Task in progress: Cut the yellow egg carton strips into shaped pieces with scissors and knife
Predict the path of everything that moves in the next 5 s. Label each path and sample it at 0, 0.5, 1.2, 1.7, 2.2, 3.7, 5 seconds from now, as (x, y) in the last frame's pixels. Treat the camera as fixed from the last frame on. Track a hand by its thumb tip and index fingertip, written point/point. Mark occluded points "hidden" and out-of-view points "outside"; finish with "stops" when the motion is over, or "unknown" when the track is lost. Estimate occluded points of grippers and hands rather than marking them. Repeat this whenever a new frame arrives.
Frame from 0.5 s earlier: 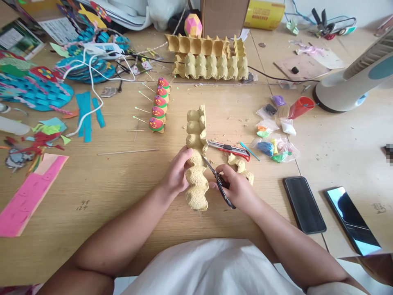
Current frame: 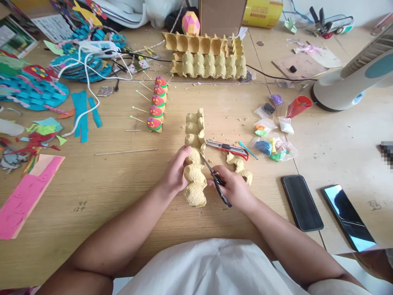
yellow egg carton strip: hidden (195, 158) (194, 149) (195, 152) (198, 155) (198, 154) (196, 150)
black-handled scissors: (216, 179) (218, 179) (218, 179) (218, 179) (217, 180) (229, 179) (220, 179)
right hand: (208, 182)/(211, 177) (209, 183)/(211, 177) (212, 185)/(214, 176) (219, 185)/(216, 175) (213, 183)/(213, 175) (222, 186)/(223, 184) (218, 183)/(216, 175)

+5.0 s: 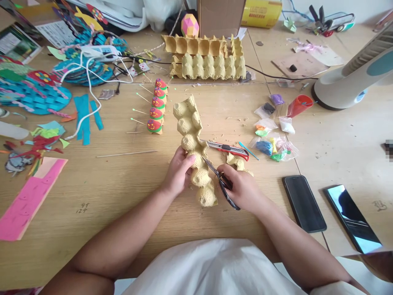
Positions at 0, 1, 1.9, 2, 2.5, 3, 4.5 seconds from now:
yellow egg carton strip: (195, 152) (195, 153) (196, 158) (196, 156) (193, 148) (187, 138) (183, 134)
left hand: (196, 155)/(196, 144) (194, 154)/(196, 146) (192, 152)/(198, 149) (193, 152)/(197, 147) (195, 156)/(195, 146) (199, 161)/(193, 145) (211, 176)/(199, 154)

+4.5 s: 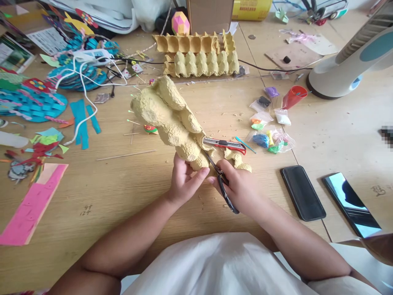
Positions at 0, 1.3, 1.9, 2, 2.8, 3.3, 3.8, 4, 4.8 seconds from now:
yellow egg carton strip: (178, 131) (190, 141) (194, 145) (195, 145) (194, 144) (194, 145) (194, 150) (197, 153) (202, 170)
left hand: (208, 170)/(195, 150) (198, 157)/(195, 149) (197, 154)/(196, 154) (198, 156)/(197, 155) (196, 155)/(195, 154) (195, 151)/(194, 151) (190, 148)/(191, 148) stops

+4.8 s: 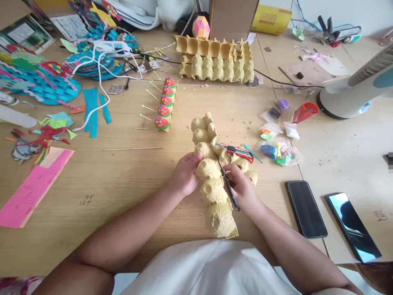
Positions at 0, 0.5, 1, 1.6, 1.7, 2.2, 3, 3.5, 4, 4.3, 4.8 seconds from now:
yellow egg carton strip: (211, 174) (210, 176) (210, 175) (209, 175) (208, 174) (213, 175) (212, 177) (211, 175) (211, 158) (219, 165) (220, 170)
black-handled scissors: (227, 181) (226, 182) (225, 179) (224, 180) (224, 180) (228, 185) (226, 184) (227, 181) (260, 165) (253, 169) (246, 173)
left hand: (201, 152)/(207, 157) (203, 153)/(206, 160) (202, 152)/(205, 158) (201, 149)/(207, 157) (202, 149)/(209, 157) (206, 158)/(207, 161) (206, 155)/(207, 162) (206, 154)/(208, 160) (210, 161)/(207, 159) (217, 172)/(216, 169) (217, 164)/(219, 162)
right hand: (218, 182)/(220, 175) (215, 184)/(217, 174) (216, 181)/(216, 178) (217, 179)/(217, 177) (216, 180)/(218, 177) (220, 184)/(221, 179) (215, 183)/(216, 178) (216, 183)/(218, 178) (238, 170)/(248, 161) (230, 171)/(244, 158) (231, 170)/(239, 165)

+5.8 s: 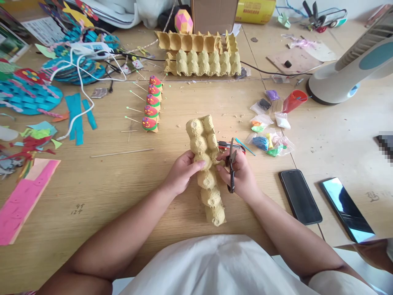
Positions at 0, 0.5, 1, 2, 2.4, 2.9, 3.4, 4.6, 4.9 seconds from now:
yellow egg carton strip: (206, 167) (207, 168) (202, 166) (195, 172) (195, 172) (195, 172) (196, 172) (207, 167) (208, 168)
black-handled scissors: (232, 164) (225, 172) (238, 155) (214, 173) (214, 173) (213, 175) (214, 175) (232, 164) (231, 163)
left hand: (206, 160)/(206, 154) (208, 162)/(207, 154) (197, 154)/(199, 152) (184, 149)/(194, 152) (184, 150)/(194, 151) (187, 149)/(194, 153) (188, 146)/(196, 151) (206, 164)/(208, 153) (208, 165)/(209, 154)
right hand: (218, 168)/(222, 159) (225, 168)/(218, 163) (231, 157)/(236, 148) (210, 177)/(211, 167) (211, 177)/(212, 167) (207, 178)/(210, 170) (209, 177)/(209, 169) (216, 168)/(223, 159) (219, 166)/(221, 158)

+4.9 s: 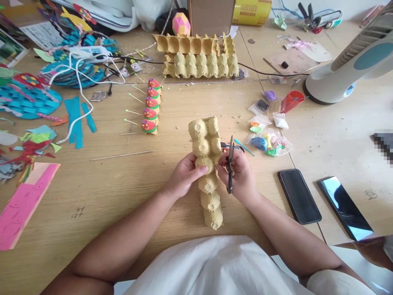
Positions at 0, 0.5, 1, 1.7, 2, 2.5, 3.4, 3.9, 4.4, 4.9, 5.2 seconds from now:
yellow egg carton strip: (208, 170) (205, 167) (203, 164) (189, 150) (192, 152) (194, 154) (194, 153) (197, 156) stops
black-handled scissors: (230, 164) (237, 158) (233, 160) (218, 178) (219, 180) (222, 184) (219, 181) (221, 177) (224, 177) (226, 179) (223, 179)
left hand: (207, 167)/(208, 156) (204, 163)/(204, 155) (201, 160)/(202, 151) (193, 160)/(190, 146) (197, 164)/(192, 149) (204, 168)/(196, 155) (203, 165)/(195, 153) (201, 159)/(196, 152) (204, 161)/(197, 153) stops
right hand: (219, 167)/(221, 159) (230, 158)/(231, 149) (217, 166)/(223, 156) (208, 182)/(215, 175) (209, 183)/(214, 174) (211, 186)/(217, 178) (208, 180)/(216, 177) (208, 176)/(216, 176) (210, 178)/(218, 177) (213, 178)/(221, 181) (211, 178)/(221, 179)

